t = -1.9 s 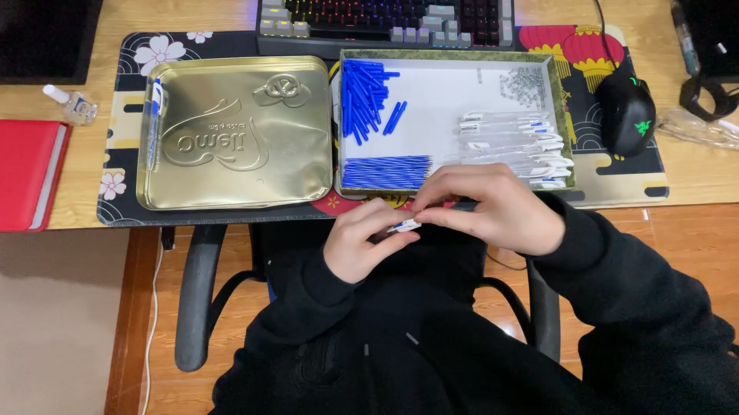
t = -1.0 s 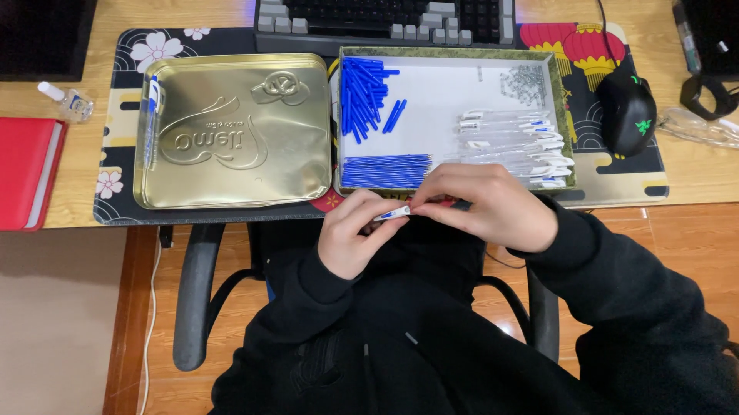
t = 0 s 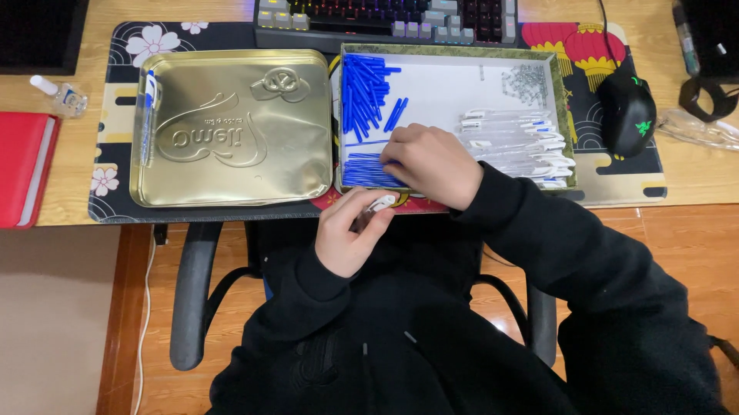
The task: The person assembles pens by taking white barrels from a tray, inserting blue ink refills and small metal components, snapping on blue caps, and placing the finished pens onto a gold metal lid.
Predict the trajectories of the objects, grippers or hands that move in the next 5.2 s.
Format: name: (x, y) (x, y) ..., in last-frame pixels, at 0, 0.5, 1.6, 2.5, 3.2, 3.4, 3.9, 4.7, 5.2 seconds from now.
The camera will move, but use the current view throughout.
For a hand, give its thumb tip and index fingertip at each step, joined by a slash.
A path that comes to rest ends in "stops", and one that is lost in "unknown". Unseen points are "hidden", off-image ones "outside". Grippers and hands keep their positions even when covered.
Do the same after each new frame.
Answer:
clear pen barrel with white clip: (375, 207) (376, 207) (364, 211) stops
thin blue ink refill: hidden (367, 147) (410, 167) (427, 173) hidden hidden hidden hidden hidden
blue pen cap: (398, 112) (398, 112) (398, 112) (398, 112) (398, 112) (398, 112) (401, 117) (402, 120) (409, 153)
left hand: (393, 207)/(397, 192) (394, 209)/(397, 197) (386, 200)/(397, 183) (386, 203)/(391, 194) (383, 201)/(378, 177) (382, 202)/(379, 179) (385, 202)/(383, 181) (393, 208)/(394, 197) (385, 200)/(391, 188)
right hand: (386, 166)/(387, 161) (387, 151)/(388, 149) (410, 176)/(405, 110) (444, 149)/(453, 140) (399, 157)/(390, 139) (400, 127)/(398, 112) (408, 122)/(406, 112) (428, 124)/(422, 117) (414, 156)/(400, 133)

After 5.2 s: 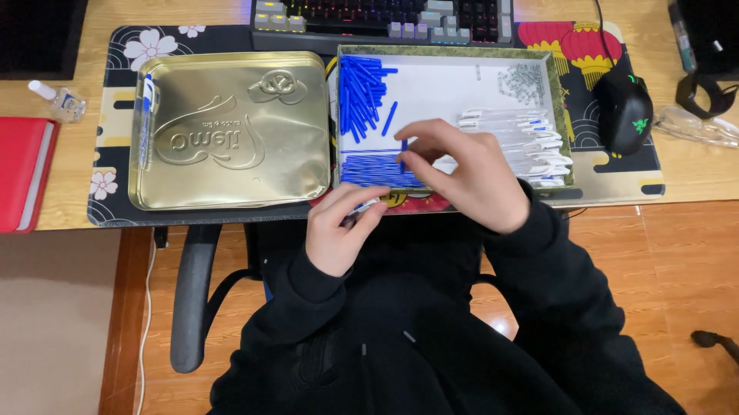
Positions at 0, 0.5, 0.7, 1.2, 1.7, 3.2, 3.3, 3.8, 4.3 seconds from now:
clear pen barrel with white clip: (360, 210) (363, 214) (363, 214) (365, 215) (369, 214) (237, 164) (225, 151) (190, 137) (163, 129)
blue pen cap: (404, 154) (401, 194) (401, 196) (400, 201) (387, 206) (183, 174) (189, 167) hidden hidden
left hand: (383, 201)/(389, 189) (386, 206)/(389, 190) (386, 207)/(390, 193) (387, 208)/(390, 196) (387, 211)/(387, 197) (214, 164)/(207, 162) (217, 154)/(205, 149) (176, 168)/(174, 161) (159, 159)/(157, 147)
right hand: (412, 156)/(398, 134) (410, 190)/(404, 180) (410, 195)/(409, 181) (407, 203)/(403, 192) (396, 210)/(384, 203) (420, 226)/(398, 193) (419, 228)/(396, 195) (416, 230)/(392, 199) (412, 236)/(389, 213)

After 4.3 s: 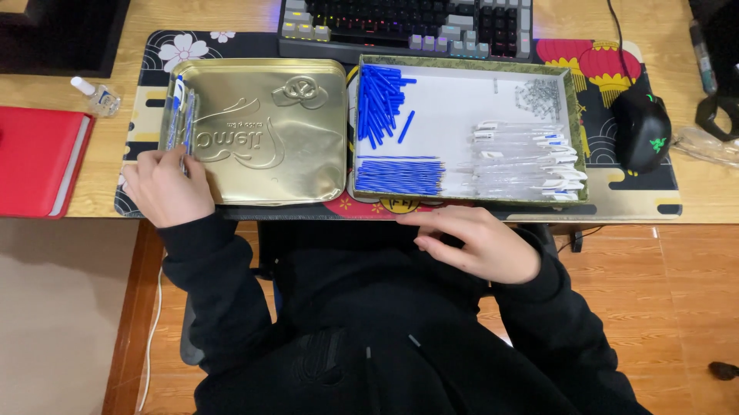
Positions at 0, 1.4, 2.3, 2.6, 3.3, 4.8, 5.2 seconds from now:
clear pen barrel with white clip: hidden hidden hidden hidden (442, 213) (388, 212) (393, 219)
left hand: (182, 158)/(182, 147) (229, 154)/(226, 137) (281, 160)/(286, 149) (282, 162)/(289, 151) (416, 233)/(420, 209) (391, 216)/(399, 194) (398, 222)/(406, 202)
right hand: (421, 243)/(400, 220) (502, 196)/(499, 178) (506, 194)/(505, 181) (504, 189)/(509, 183) (446, 218)/(440, 206) (440, 177)/(435, 176) (420, 210)/(418, 208)

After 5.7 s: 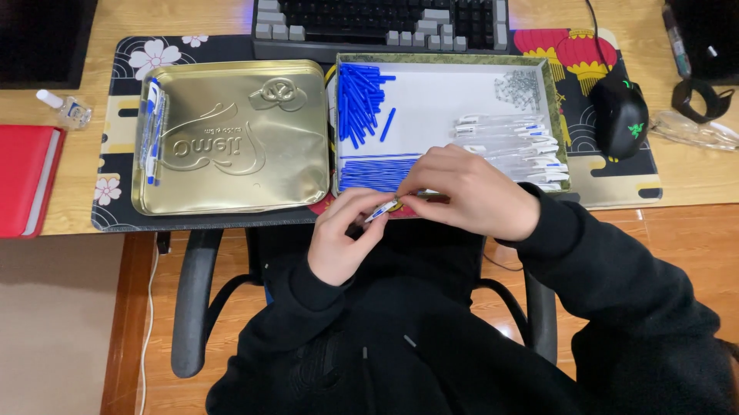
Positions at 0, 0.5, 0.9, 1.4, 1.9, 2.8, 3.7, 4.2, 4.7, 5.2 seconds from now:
clear pen barrel with white clip: (378, 212) (372, 209) (367, 209) (370, 210) (367, 209) (360, 215) (356, 212) (353, 211) (359, 214) (369, 219)
thin blue ink refill: hidden hidden hidden hidden (379, 136) (406, 163) hidden hidden hidden hidden
blue pen cap: (387, 124) (387, 124) (387, 124) (387, 124) (387, 124) (387, 124) (387, 124) (389, 131) (392, 150) (404, 202)
left hand: (383, 214)/(392, 195) (378, 211)/(385, 189) (376, 210)/(383, 189) (379, 213)/(387, 192) (378, 212)/(386, 194) (381, 210)/(379, 203) (374, 204)/(372, 188) (374, 203)/(371, 189) (377, 206)/(379, 196) (389, 216)/(386, 202)
right hand: (403, 197)/(403, 198) (393, 185)/(397, 191) (373, 161)/(377, 161) (381, 149)/(386, 151) (395, 136)/(397, 135) (406, 163)/(428, 122) (404, 131)/(390, 119) (399, 134)/(396, 127) (398, 152)/(396, 147) (408, 199)/(404, 175)

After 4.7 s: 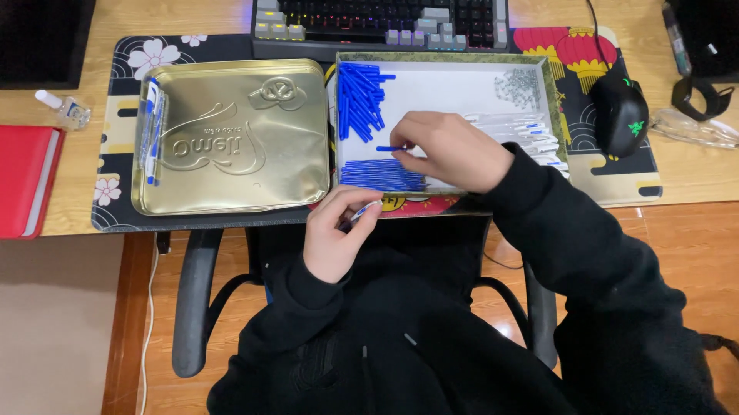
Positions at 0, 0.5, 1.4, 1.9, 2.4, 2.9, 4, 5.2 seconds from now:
clear pen barrel with white clip: (360, 213) (370, 218) (369, 221) (368, 223) (371, 222) (373, 222) (368, 215) (362, 216)
blue pen cap: (393, 149) (405, 201) (399, 207) (396, 208) (400, 210) (405, 207) (384, 206) (371, 211)
left hand: (377, 205)/(380, 195) (390, 215)/(387, 201) (388, 216)/(388, 206) (390, 216)/(388, 205) (393, 217)/(391, 205) (395, 217)/(394, 204) (388, 213)/(390, 195) (369, 218)/(377, 192)
right hand: (399, 151)/(397, 146) (408, 198)/(405, 174) (411, 203)/(408, 195) (408, 201)/(419, 194) (408, 207)/(420, 197) (408, 208)/(417, 194) (413, 194)/(404, 192) (411, 209)/(397, 199)

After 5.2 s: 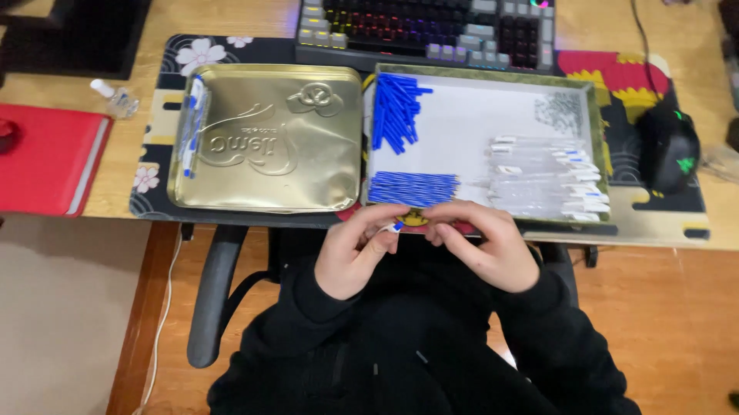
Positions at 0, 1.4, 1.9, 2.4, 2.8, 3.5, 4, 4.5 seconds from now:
clear pen barrel with white clip: (387, 229) (195, 144) (196, 111) (246, 118) (238, 113) (207, 97) (210, 126) (210, 126)
blue pen cap: (398, 226) hidden hidden hidden hidden hidden (203, 167) (203, 167)
left hand: (394, 231)/(404, 206) (190, 153)/(195, 145) (197, 136)/(191, 118) (240, 132)/(244, 131) (237, 129)/(238, 126) (223, 125)/(215, 98) (369, 219)/(383, 212) (387, 225)/(403, 215)
right hand: (438, 226)/(423, 215) (402, 277)/(394, 277) (409, 265)/(404, 267) (405, 269)/(400, 270) (398, 275)/(395, 273) (409, 296)/(403, 295) (515, 185)/(518, 174) (522, 178)/(520, 170)

